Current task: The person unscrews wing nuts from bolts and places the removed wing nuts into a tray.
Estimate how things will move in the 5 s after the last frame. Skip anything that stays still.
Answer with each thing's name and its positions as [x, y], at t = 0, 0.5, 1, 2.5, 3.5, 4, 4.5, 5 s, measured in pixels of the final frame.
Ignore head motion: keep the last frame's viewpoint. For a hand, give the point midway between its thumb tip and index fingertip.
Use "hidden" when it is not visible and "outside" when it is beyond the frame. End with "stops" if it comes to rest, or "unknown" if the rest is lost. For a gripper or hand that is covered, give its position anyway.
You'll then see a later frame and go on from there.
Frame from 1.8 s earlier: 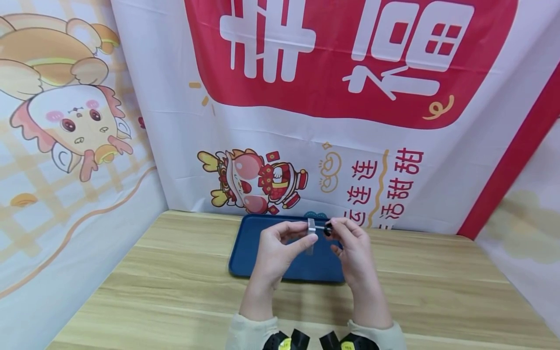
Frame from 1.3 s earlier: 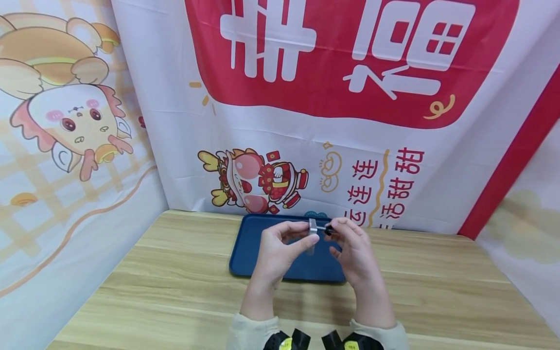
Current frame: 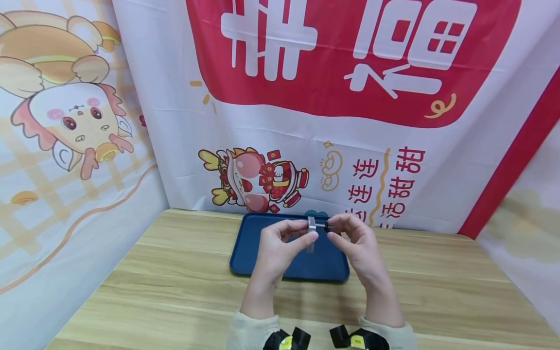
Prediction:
right hand: [324, 228] [330, 225] [328, 221] [322, 223] [334, 217] [327, 223] [326, 220] [322, 221]

